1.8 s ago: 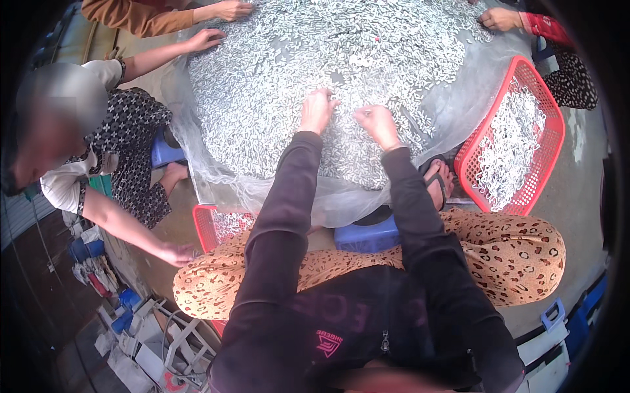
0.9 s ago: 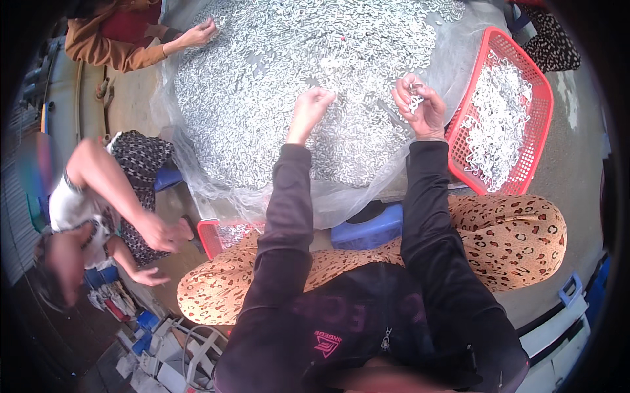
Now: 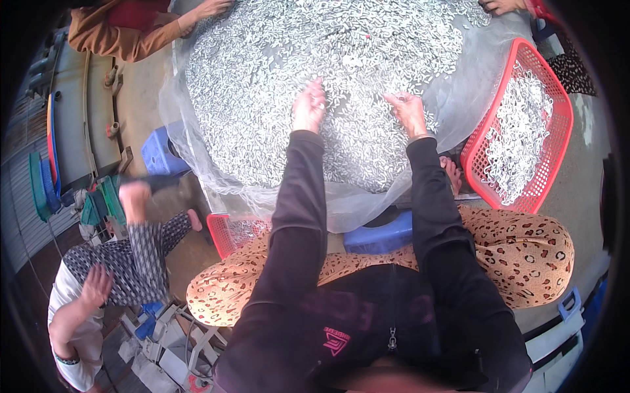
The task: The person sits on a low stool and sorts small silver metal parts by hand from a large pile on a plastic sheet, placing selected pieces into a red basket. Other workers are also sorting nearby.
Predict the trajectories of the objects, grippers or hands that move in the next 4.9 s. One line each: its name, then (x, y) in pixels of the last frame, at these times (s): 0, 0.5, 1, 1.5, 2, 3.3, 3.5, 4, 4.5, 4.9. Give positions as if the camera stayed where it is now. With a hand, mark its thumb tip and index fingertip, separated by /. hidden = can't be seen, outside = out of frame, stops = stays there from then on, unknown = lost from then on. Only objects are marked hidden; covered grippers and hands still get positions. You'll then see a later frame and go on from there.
handful of small silver metal parts: (317, 100) (302, 91) (286, 82) (294, 96) (307, 117) hidden hidden hidden hidden (328, 105)
handful of small silver metal parts: (428, 106) (421, 105) (420, 99) hidden hidden hidden (356, 112) (379, 109) (407, 105) (404, 108)
left hand: (310, 84)/(316, 78) (390, 119)/(383, 117) (294, 85)/(290, 83) (310, 99)/(302, 100) (311, 107)/(315, 101) (370, 113)/(360, 109) (332, 99)/(329, 112) (351, 108)/(345, 105) (353, 108)/(347, 114) (332, 89)/(332, 88)
right hand: (384, 93)/(389, 100) (424, 75)/(407, 72) (416, 69)/(410, 80) (362, 113)/(365, 104) (365, 103)/(375, 105) (380, 92)/(385, 90) (357, 111)/(362, 112) (379, 102)/(388, 111) (400, 83)/(403, 96) (387, 108)/(391, 104)

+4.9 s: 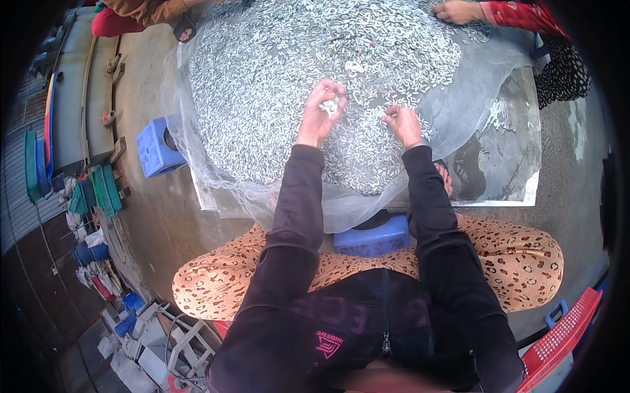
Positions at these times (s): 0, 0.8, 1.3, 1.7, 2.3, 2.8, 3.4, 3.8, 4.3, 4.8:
handful of small silver metal parts: (330, 106) (348, 108) hidden hidden hidden hidden hidden hidden hidden hidden
handful of small silver metal parts: (404, 115) (398, 121) (378, 128) (416, 110) hidden hidden hidden hidden hidden hidden
handful of small silver metal parts: hidden hidden hidden hidden hidden (340, 104) (335, 91) (338, 99) (342, 110) (345, 121)
handful of small silver metal parts: hidden hidden hidden hidden hidden hidden (405, 102) (397, 107) (386, 112) (376, 118)
left hand: (335, 91)/(335, 90) (352, 107)/(351, 109) (360, 98)/(362, 97) (382, 91)/(384, 82) (368, 118)/(369, 105) (342, 109)/(337, 91) (332, 84)/(342, 78) (361, 77)/(348, 76) (335, 112)/(335, 116) (350, 126)/(346, 127)
right hand: (386, 116)/(390, 112) (397, 109)/(389, 103) (389, 101)/(365, 108) (429, 96)/(415, 88) (474, 99)/(479, 89) (369, 106)/(373, 101) (406, 89)/(399, 83) (374, 85)/(397, 75) (361, 127)/(361, 113) (374, 121)/(370, 118)

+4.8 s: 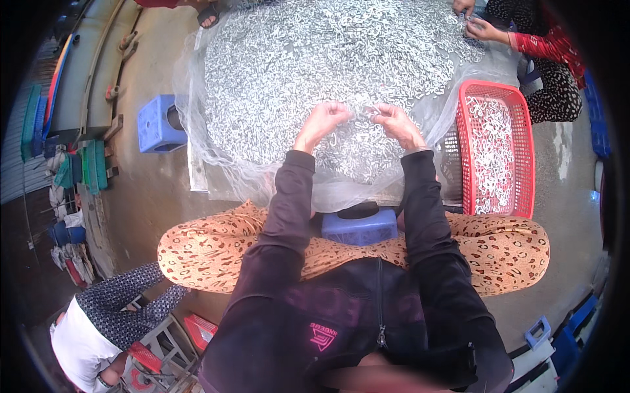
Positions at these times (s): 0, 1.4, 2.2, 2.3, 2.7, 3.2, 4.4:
handful of small silver metal parts: (345, 112) hidden (328, 115) hidden hidden hidden hidden
handful of small silver metal parts: (372, 112) hidden hidden hidden hidden hidden (392, 124)
left hand: (349, 116)/(345, 118) (335, 107)/(333, 108) (323, 118)/(335, 110) (328, 123)/(331, 123) (326, 114)/(323, 122) (341, 118)/(334, 118) (352, 111)/(347, 110)
right hand: (371, 113)/(367, 112) (366, 109)/(363, 104) (383, 110)/(385, 114) (373, 127)/(381, 125) (373, 105)/(375, 107) (370, 117)/(376, 125) (395, 106)/(385, 112)

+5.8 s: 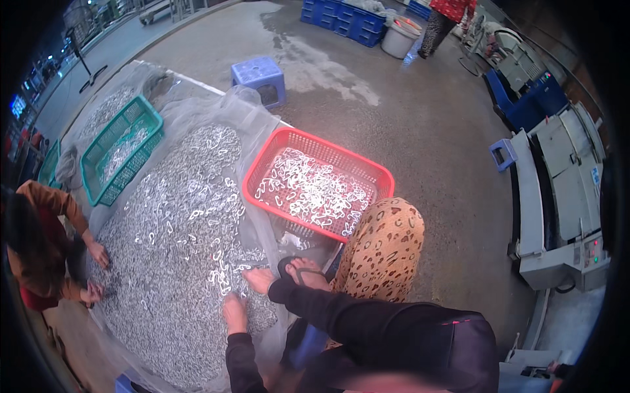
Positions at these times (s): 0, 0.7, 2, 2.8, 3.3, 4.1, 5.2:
handful of small silver metal parts: hidden (197, 306) hidden hidden (201, 312) hidden (218, 285)
handful of small silver metal parts: hidden hidden hidden (236, 265) hidden hidden (236, 284)
left hand: (242, 299)/(234, 296) (180, 299)/(191, 305) (201, 299)/(206, 299) (232, 291)/(225, 289) (187, 302)/(192, 306) (221, 297)/(217, 301) (221, 288)/(219, 280)
right hand: (248, 281)/(248, 277) (234, 286)/(236, 278) (228, 275)/(227, 277) (224, 256)/(227, 265) (239, 287)/(239, 283) (226, 262)/(228, 265) (222, 269)/(216, 275)

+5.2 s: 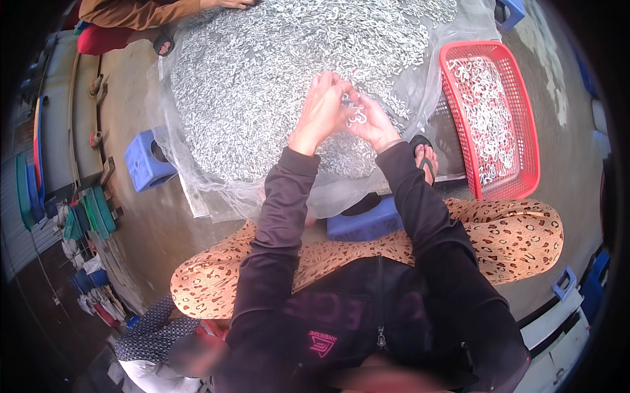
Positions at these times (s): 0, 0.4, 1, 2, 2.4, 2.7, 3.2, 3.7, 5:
handful of small silver metal parts: (357, 116) (409, 88) hidden hidden hidden hidden hidden hidden hidden
handful of small silver metal parts: hidden hidden hidden (367, 112) (361, 110) (357, 109) (379, 89) hidden hidden
left hand: (346, 107)/(353, 98) (365, 79)/(376, 69) (351, 106)/(353, 102) (336, 112)/(331, 106) (326, 109)/(329, 109) (303, 96)/(313, 99) (327, 108)/(322, 108) (323, 108)/(320, 107) (318, 111)/(313, 108)
right hand: (356, 91)/(345, 91) (421, 74)/(404, 68) (433, 72)/(436, 61) (361, 96)/(353, 95) (371, 124)/(373, 111) (358, 110)/(361, 109) (381, 92)/(374, 81) (347, 113)/(354, 117) (367, 96)/(366, 89)

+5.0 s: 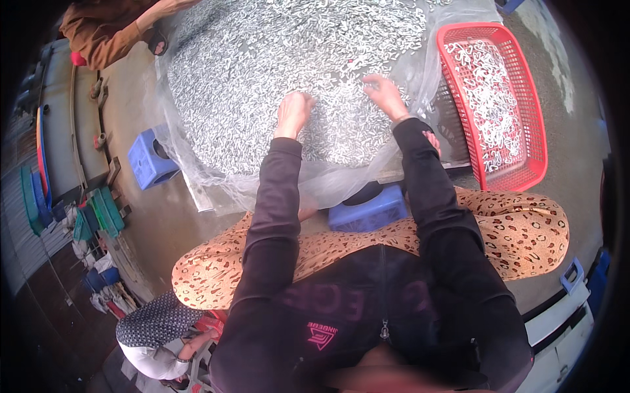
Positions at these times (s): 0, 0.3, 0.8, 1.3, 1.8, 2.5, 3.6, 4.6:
handful of small silver metal parts: hidden (303, 92) (292, 94) (280, 96) hidden hidden hidden hidden
left hand: (315, 100)/(310, 98) (298, 98)/(298, 101) (320, 94)/(320, 92) (275, 70)/(285, 77) (314, 89)/(309, 90) (327, 88)/(320, 87) (368, 74)/(363, 67) (270, 99)/(271, 88)
right hand: (364, 83)/(363, 76) (349, 92)/(348, 90) (381, 85)/(389, 78) (366, 91)/(372, 99) (413, 61)/(411, 74) (345, 79)/(351, 78) (372, 67)/(360, 68) (372, 77)/(373, 56)

